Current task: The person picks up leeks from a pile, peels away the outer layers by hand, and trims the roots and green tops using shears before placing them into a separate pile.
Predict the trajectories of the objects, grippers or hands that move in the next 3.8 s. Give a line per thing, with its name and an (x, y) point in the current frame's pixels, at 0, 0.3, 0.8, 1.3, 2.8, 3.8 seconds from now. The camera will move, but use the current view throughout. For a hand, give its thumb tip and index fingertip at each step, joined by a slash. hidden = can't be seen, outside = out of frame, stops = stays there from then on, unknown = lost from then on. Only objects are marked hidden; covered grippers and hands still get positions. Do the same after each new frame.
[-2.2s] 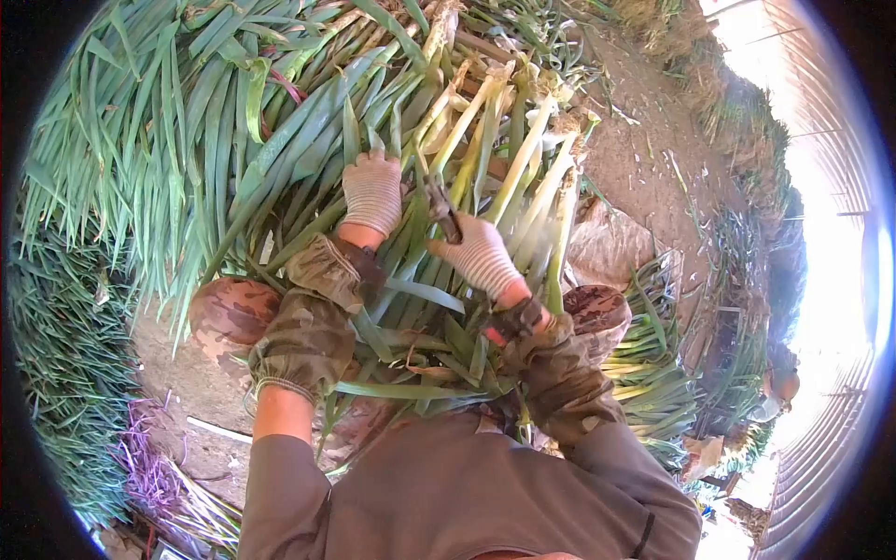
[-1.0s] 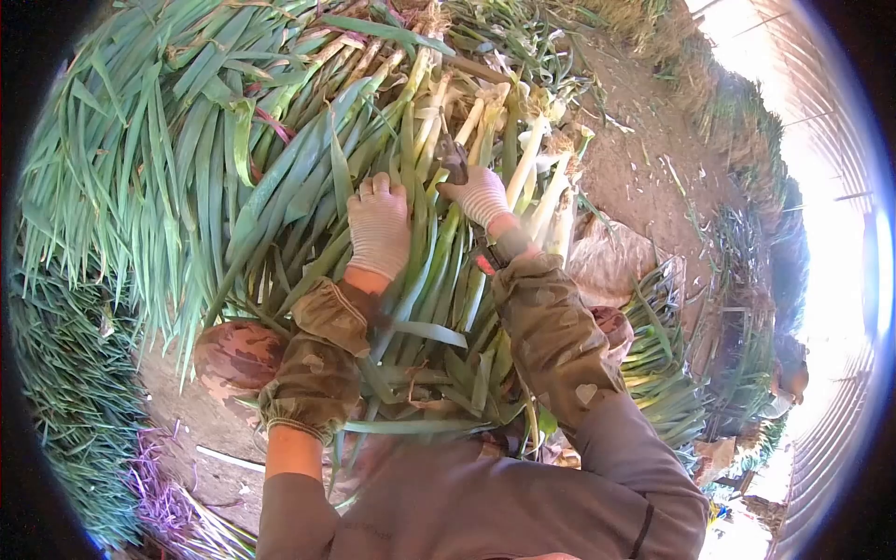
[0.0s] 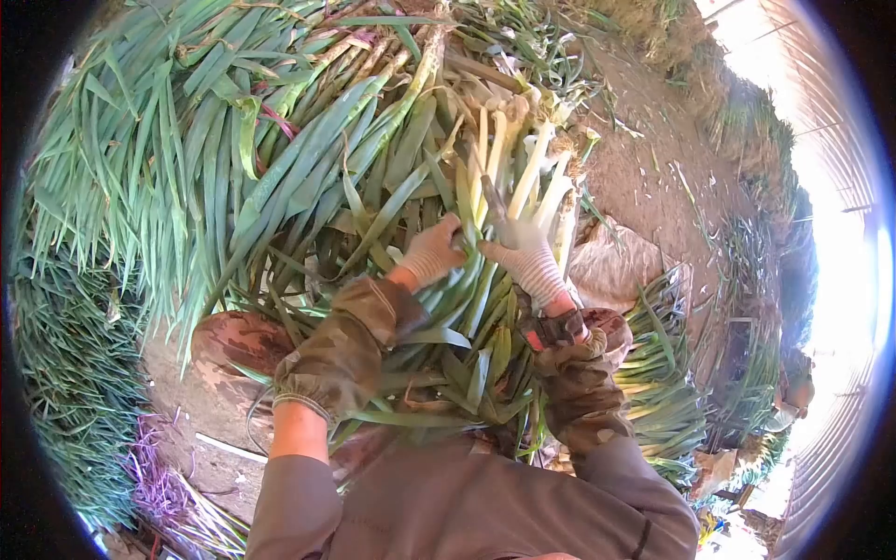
dark-handled shears: (494, 204) (469, 187) (458, 213) (482, 236) (426, 243) (434, 158)
slender leek: (468, 231) (471, 232) (448, 203) stops
thick long leek: (384, 130) (384, 130) (386, 125) (394, 146) (390, 202) (398, 207)
left hand: (464, 256)/(458, 232) (460, 256)/(454, 237) (382, 155)/(377, 133) (390, 173)/(371, 150) (378, 242)/(377, 199) (381, 241)/(377, 216)
right hand: (480, 248)/(496, 237) (461, 228)/(480, 222) (446, 249)/(471, 245) (469, 285)/(486, 270) (417, 288)/(443, 274) (422, 197)/(449, 192)

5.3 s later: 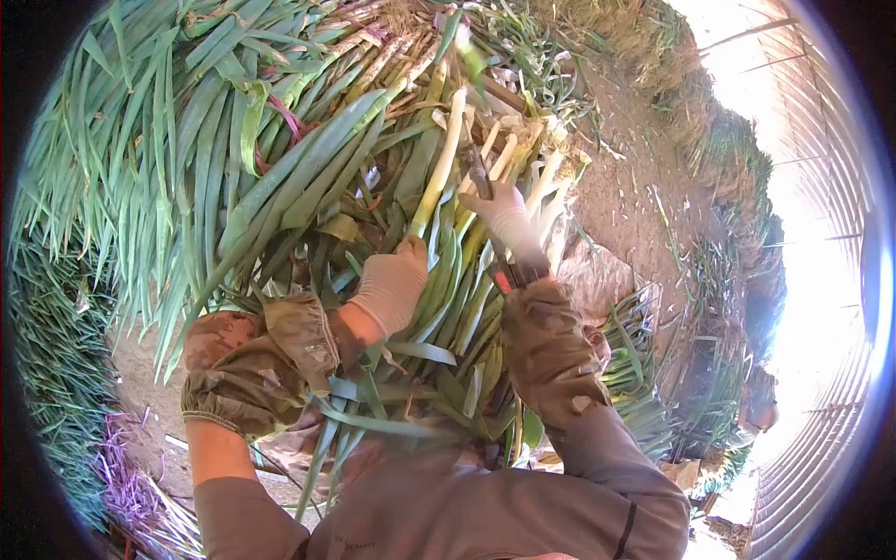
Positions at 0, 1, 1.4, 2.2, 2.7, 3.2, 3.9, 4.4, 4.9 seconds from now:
dark-handled shears: (476, 168) (458, 205) (468, 188) (474, 196) (433, 266) (426, 223) (425, 171) (423, 166) (430, 165)
thick long leek: (417, 231) (451, 281) stops
leek with folded outer leaf: hidden (428, 150) (424, 149) (416, 141) (390, 201) (377, 215) (375, 217) (370, 217) (379, 231)
left hand: (404, 280)/(409, 241) (409, 156)/(405, 153) (451, 189)/(442, 167) (421, 165)/(399, 150) (396, 232)/(369, 215) (391, 248)/(360, 223) (387, 251)/(363, 227) (385, 244)/(376, 232) (393, 259)/(376, 242)
right hand: (462, 199)/(484, 202) (448, 240)/(468, 239) (459, 220)/(478, 219) (460, 234)/(476, 227) (421, 317)/(448, 300) (415, 269)/(443, 259) (407, 208)/(436, 202) (408, 199)/(432, 197) (423, 198)/(442, 193)

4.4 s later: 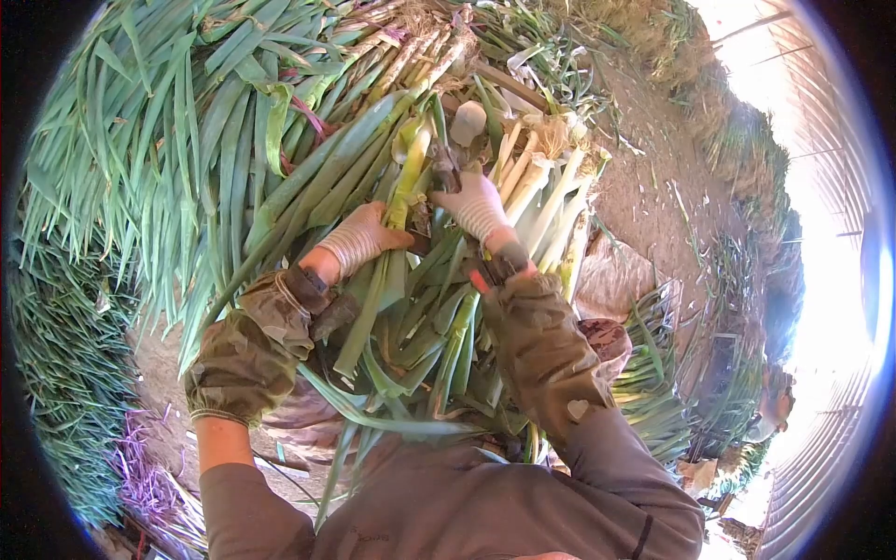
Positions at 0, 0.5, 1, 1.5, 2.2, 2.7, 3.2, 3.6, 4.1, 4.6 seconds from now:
dark-handled shears: (447, 164) (453, 163) (464, 223) (507, 253) (454, 220) (461, 255) (437, 264) (429, 246) (433, 216) (442, 169)
leek with folded outer leaf: (396, 214) (406, 228) (404, 229) (406, 226) (442, 232) stops
leek with brownish stem: (368, 126) (368, 126) (368, 126) (368, 126) (373, 127) (396, 202) (393, 212) stops
left hand: (412, 241)/(402, 229) (420, 256)/(402, 239) (414, 259)/(396, 196) (412, 256)/(394, 198) (373, 146)/(361, 112) (392, 230)/(377, 214) (384, 222)/(376, 227) (376, 217)/(367, 225) stops
right hand: (432, 197)/(456, 194) (447, 195)/(465, 190) (458, 261)/(475, 251) (504, 304)/(515, 285) (448, 264)/(465, 255) (451, 306)/(466, 290) (434, 305)/(455, 297) (426, 291)/(447, 288) (425, 256)/(444, 256) (430, 196)/(452, 195)

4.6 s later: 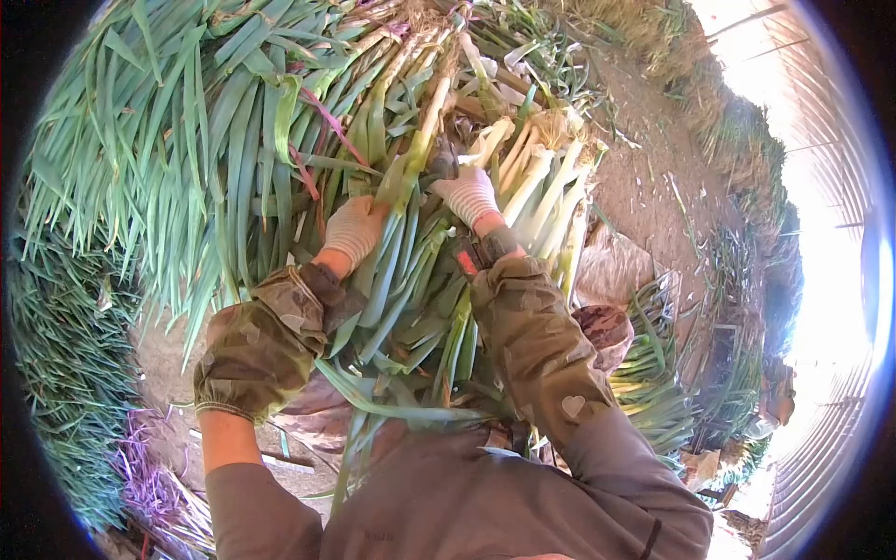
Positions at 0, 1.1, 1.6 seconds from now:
dark-handled shears: (445, 158) (485, 284) (539, 308)
leek with brownish stem: (398, 196) (405, 193) (407, 180)
left hand: (386, 202)/(376, 214) (401, 191)/(400, 185) (421, 176)/(405, 168)
right hand: (434, 185)/(455, 183) (487, 330)/(497, 313) (528, 346)/(532, 333)

